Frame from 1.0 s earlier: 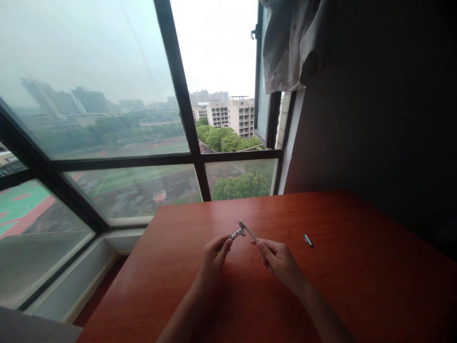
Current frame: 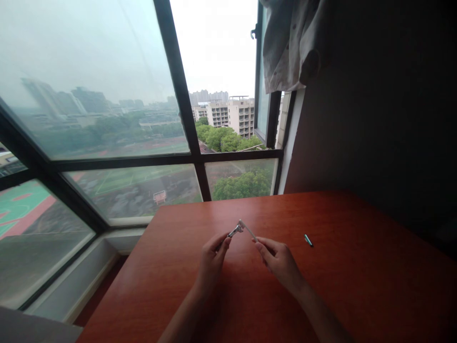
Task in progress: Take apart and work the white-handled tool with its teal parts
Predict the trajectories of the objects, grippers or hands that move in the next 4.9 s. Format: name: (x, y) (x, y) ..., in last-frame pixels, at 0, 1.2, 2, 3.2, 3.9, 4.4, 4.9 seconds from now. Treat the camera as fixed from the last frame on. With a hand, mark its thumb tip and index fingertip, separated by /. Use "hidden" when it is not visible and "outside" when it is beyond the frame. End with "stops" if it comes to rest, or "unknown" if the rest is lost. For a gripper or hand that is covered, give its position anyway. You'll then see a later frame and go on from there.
right hand: (257, 243)/(251, 243) (256, 245)/(252, 253) (256, 245)/(252, 253) (256, 246)/(253, 255) (256, 245)/(253, 253) (256, 245)/(252, 256) (257, 244)/(249, 252)

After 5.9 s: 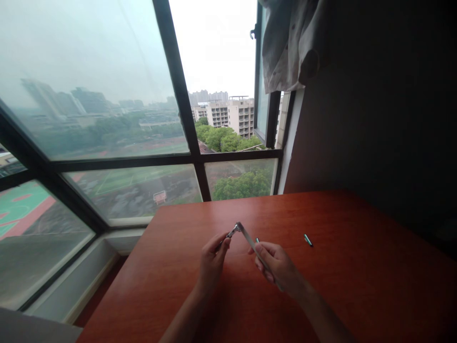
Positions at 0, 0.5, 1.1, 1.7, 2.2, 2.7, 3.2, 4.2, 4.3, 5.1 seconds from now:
white-handled brush: (253, 246) (252, 244) (252, 242) (251, 242) (251, 241) (254, 238) (256, 236) (255, 242) stops
right hand: (257, 244)/(250, 256) (256, 245)/(248, 253) (255, 245)/(247, 251) (255, 245)/(248, 252) (256, 245)/(258, 265) (258, 244)/(255, 255) (263, 244)/(257, 240) (263, 247)/(257, 243) stops

